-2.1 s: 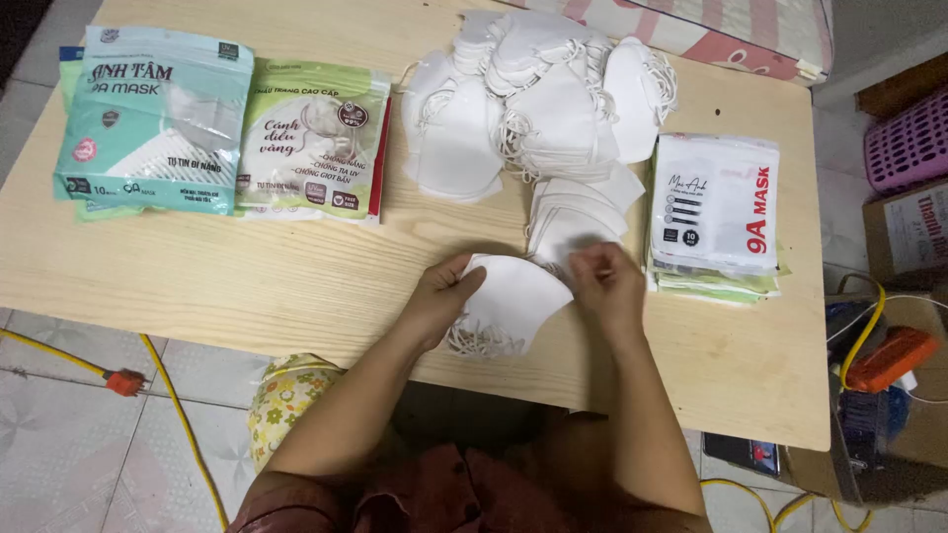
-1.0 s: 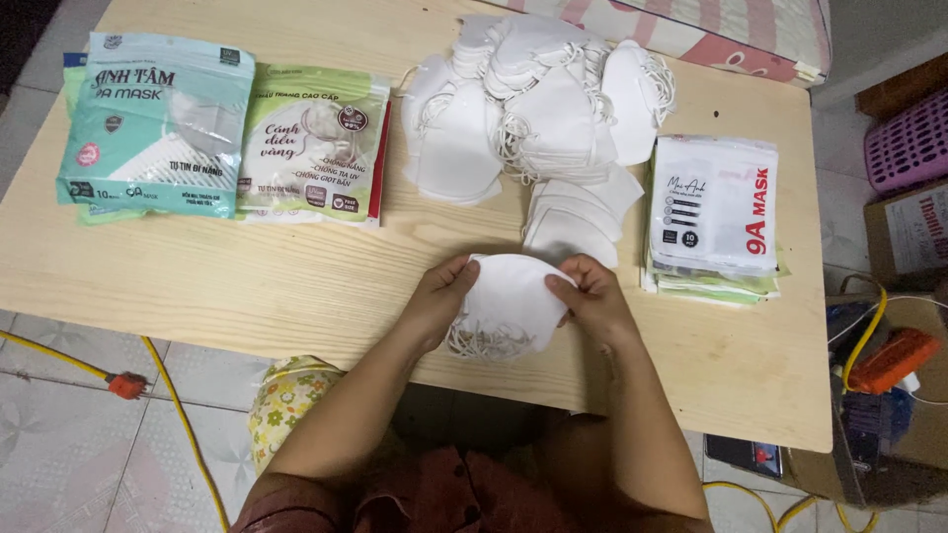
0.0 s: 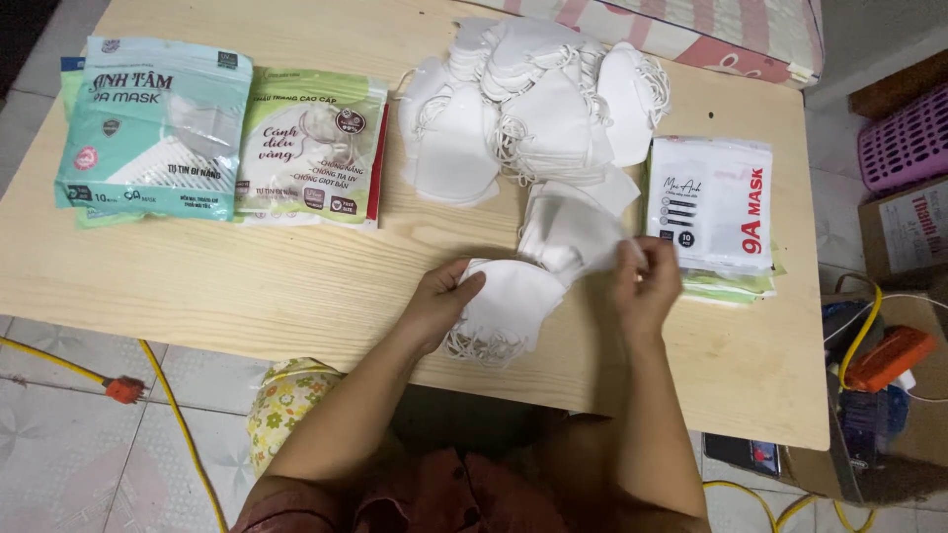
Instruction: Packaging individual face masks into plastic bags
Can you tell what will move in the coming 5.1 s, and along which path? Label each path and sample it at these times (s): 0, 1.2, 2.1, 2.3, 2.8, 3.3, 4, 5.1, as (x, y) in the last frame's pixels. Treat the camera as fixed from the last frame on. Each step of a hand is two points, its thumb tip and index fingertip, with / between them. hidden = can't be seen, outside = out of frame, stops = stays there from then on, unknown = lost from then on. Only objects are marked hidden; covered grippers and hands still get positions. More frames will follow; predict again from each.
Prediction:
stack of white face masks: (505, 308) (507, 310) (506, 308) (507, 308) (486, 309) (508, 309) (511, 312) (499, 314)
white face mask: hidden (557, 243) (522, 298) (514, 299) hidden hidden hidden hidden
white face mask: hidden hidden hidden (569, 222) (542, 292) (515, 302) hidden hidden
white face mask: hidden hidden hidden hidden hidden (570, 221) (566, 228) (568, 246)
left hand: (486, 278)/(494, 265) (487, 281)/(492, 268) (476, 260)/(493, 265) (486, 271)/(497, 267) (478, 265)/(494, 266) (491, 294)/(480, 241) (488, 294)/(504, 291) (487, 272)/(498, 284)
right hand: (628, 243)/(636, 245) (585, 254)/(603, 244) (559, 277)/(565, 269) (550, 277)/(557, 273) (579, 270)/(587, 264) (554, 269)/(559, 263) (603, 243)/(624, 227) (625, 260)/(634, 262)

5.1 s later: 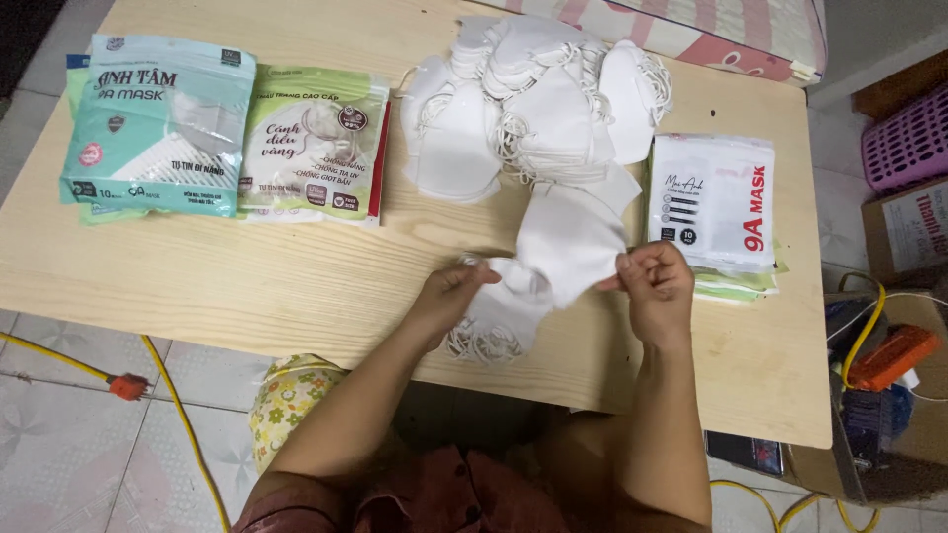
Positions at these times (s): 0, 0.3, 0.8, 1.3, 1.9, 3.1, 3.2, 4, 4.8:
stack of white face masks: (499, 312) (500, 312) (506, 308) (503, 299) (511, 306) (510, 298) (511, 295) (486, 269) (491, 288)
white face mask: (569, 244) (516, 296) hidden hidden hidden hidden hidden hidden hidden
white face mask: hidden (577, 219) (574, 225) (590, 242) (521, 296) hidden hidden hidden hidden
white face mask: hidden hidden hidden hidden (570, 216) (519, 285) (518, 280) hidden hidden
left hand: (487, 271)/(499, 282) (484, 255)/(499, 271) (490, 280)/(492, 275) (475, 265)/(490, 262) (488, 275)/(503, 270) (480, 271)/(492, 265) (478, 270)/(488, 265) (443, 244)/(452, 232) (476, 267)/(488, 258)
right hand: (625, 259)/(635, 260) (564, 285)/(569, 281) (591, 249)/(629, 212) (644, 244)/(650, 242) (562, 265)/(564, 262) (555, 269)/(558, 266) (560, 263)/(565, 257) (565, 248)/(591, 209) (581, 238)/(593, 232)

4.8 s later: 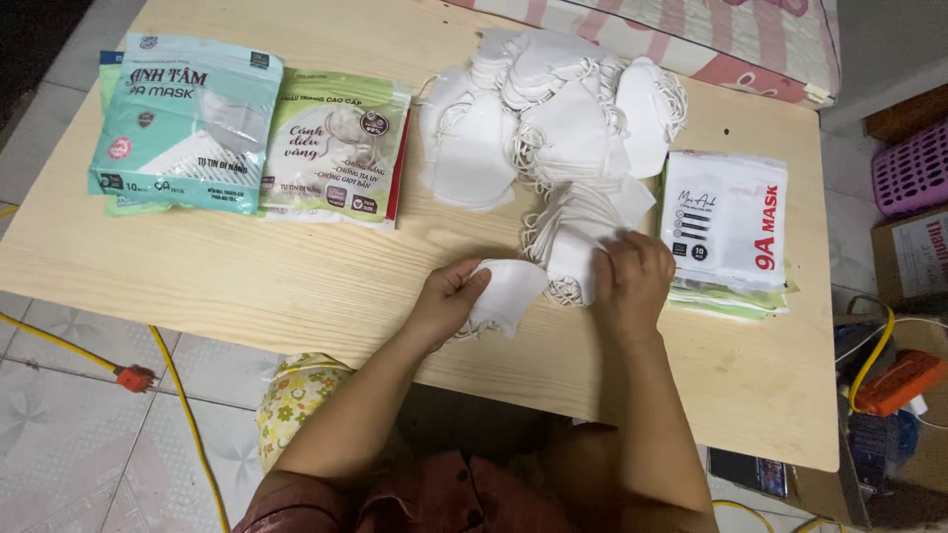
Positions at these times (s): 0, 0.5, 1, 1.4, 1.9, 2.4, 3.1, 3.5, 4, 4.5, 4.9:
stack of white face masks: (504, 295) (497, 283) (515, 311) (518, 308) (516, 304) (513, 303) (516, 303) (524, 292) (517, 303) (487, 272) (476, 257)
white face mask: (578, 259) (573, 303) (524, 315) (522, 311) hidden hidden hidden hidden hidden hidden hidden
white face mask: hidden hidden hidden hidden hidden (580, 257) (582, 261) (603, 254) (542, 290) (480, 264) hidden
white face mask: hidden hidden hidden hidden hidden hidden hidden hidden hidden (543, 290) (514, 289)
left hand: (489, 274)/(502, 265) (478, 265)/(493, 256) (497, 279)/(511, 277) (486, 270)/(502, 270) (489, 275)/(499, 269) (482, 279)/(508, 274) (485, 280)/(507, 274) (491, 273)/(517, 264) (499, 272)/(503, 267) (466, 253)/(472, 254) (452, 242)/(453, 236)
right hand: (594, 249)/(607, 244) (599, 281)/(613, 267) (538, 290)/(545, 278) (564, 270)/(552, 280) (566, 262)/(577, 260) (609, 255)/(629, 244) (619, 262)/(626, 254) (651, 247)/(646, 264) (591, 273)/(592, 268) (526, 342)/(540, 265) (531, 318)/(533, 319)

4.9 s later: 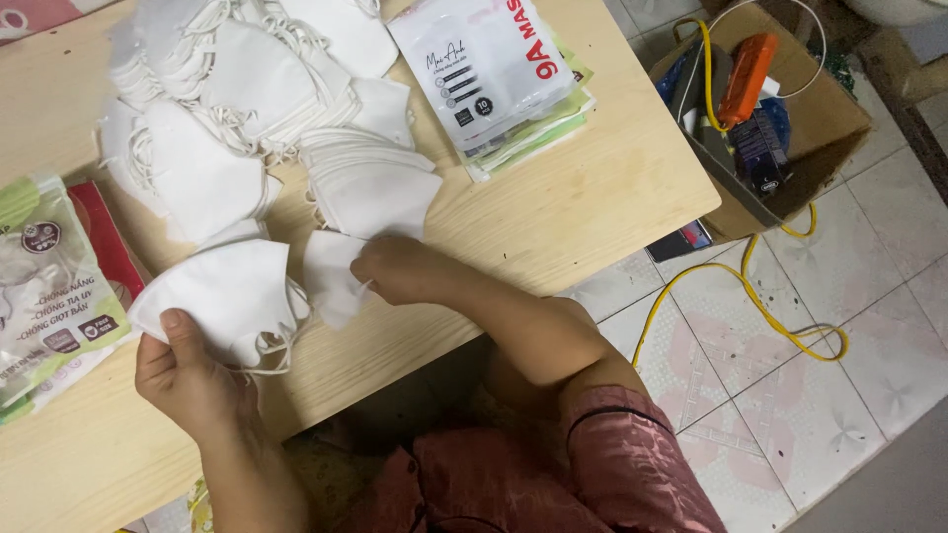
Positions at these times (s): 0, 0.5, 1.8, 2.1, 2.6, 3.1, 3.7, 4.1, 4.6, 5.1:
stack of white face masks: (225, 301) (228, 301) (316, 297) (297, 302) (309, 293) (308, 293) (306, 293) (304, 293) (307, 296) (341, 316)
white face mask: (335, 275) (361, 193) (336, 206) (306, 280) hidden hidden hidden hidden hidden hidden
white face mask: hidden hidden hidden hidden (374, 208) (382, 218) (406, 245) (410, 254) (399, 295) (359, 309)
left hand: (171, 314)/(181, 301) (176, 311)/(196, 315) (268, 287)/(277, 284) (227, 285)/(258, 282) (259, 288)/(265, 281) (261, 288)/(269, 282) (256, 288)/(263, 283) (257, 289)/(264, 285) (266, 290)/(275, 286) (315, 296)/(319, 288)
right hand: (375, 286)/(375, 286) (419, 166)/(410, 156) (361, 187)/(374, 176) (337, 247)/(345, 235) (405, 202)/(412, 163) (417, 152)/(417, 153) (399, 240)/(399, 195) (417, 227)/(426, 207) (392, 261)/(381, 252) (343, 271)/(339, 261)

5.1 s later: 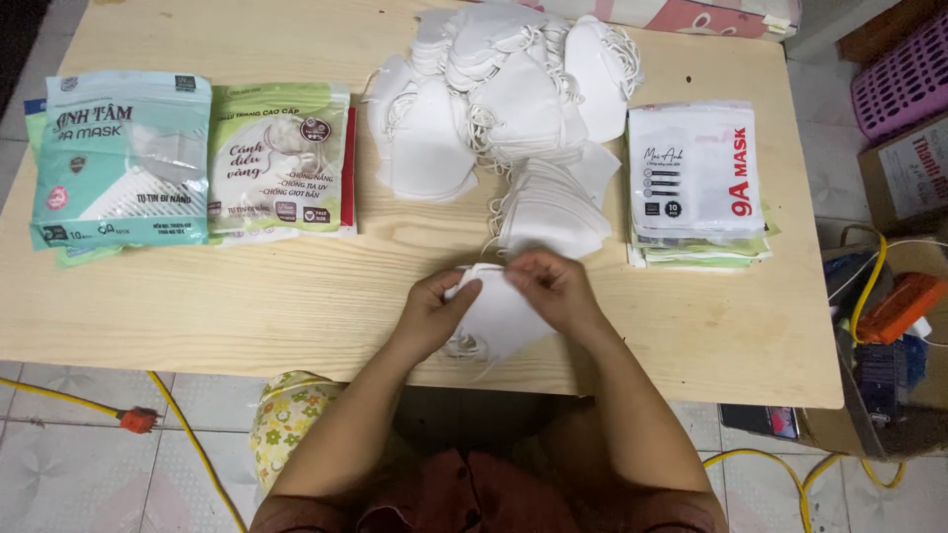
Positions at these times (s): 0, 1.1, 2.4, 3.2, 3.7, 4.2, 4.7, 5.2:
stack of white face masks: (486, 311) (482, 297) (483, 298) (479, 298) (480, 299) (486, 297) (484, 298) (473, 295)
white face mask: hidden (540, 235) (490, 291) hidden hidden hidden hidden hidden
white face mask: hidden hidden hidden (542, 238) (504, 289) (493, 289) hidden hidden
white face mask: hidden hidden hidden hidden hidden (535, 236) (533, 240) (555, 267)
left hand: (478, 284)/(484, 279) (452, 277)/(469, 267) (458, 270)/(463, 266) (457, 273)/(458, 270) (449, 258)/(460, 269) (462, 270)/(466, 272) (458, 267)/(462, 272) (455, 261)/(462, 264)
right hand: (508, 277)/(510, 267) (574, 227)/(584, 223) (520, 262)/(531, 241) (586, 228)/(591, 231) (538, 270)/(547, 260) (554, 239)/(568, 224) (563, 237)/(577, 235) (595, 232)/(611, 225)

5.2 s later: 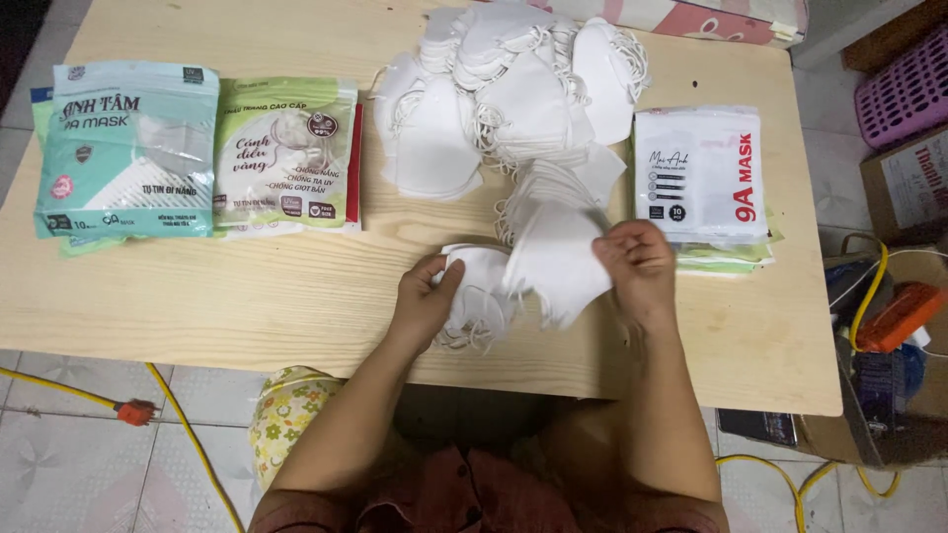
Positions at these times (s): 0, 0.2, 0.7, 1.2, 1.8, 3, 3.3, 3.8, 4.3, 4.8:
white face mask: (560, 268) (517, 284) (495, 292) hidden hidden hidden hidden hidden hidden hidden
white face mask: hidden hidden (562, 218) (532, 276) (498, 292) hidden hidden hidden hidden hidden
white face mask: hidden hidden hidden hidden (550, 229) (496, 290) hidden hidden hidden hidden
white face mask: hidden hidden hidden hidden hidden hidden (552, 231) (569, 226) (500, 285) (498, 290)
right hand: (601, 234)/(617, 228) (551, 258)/(559, 243) (524, 267)/(525, 255) (562, 254)/(567, 250) (566, 239)/(583, 220) (531, 259)/(539, 243) (581, 247)/(604, 218) (611, 231)/(621, 227) (528, 267)/(533, 260) (578, 248)/(601, 223)

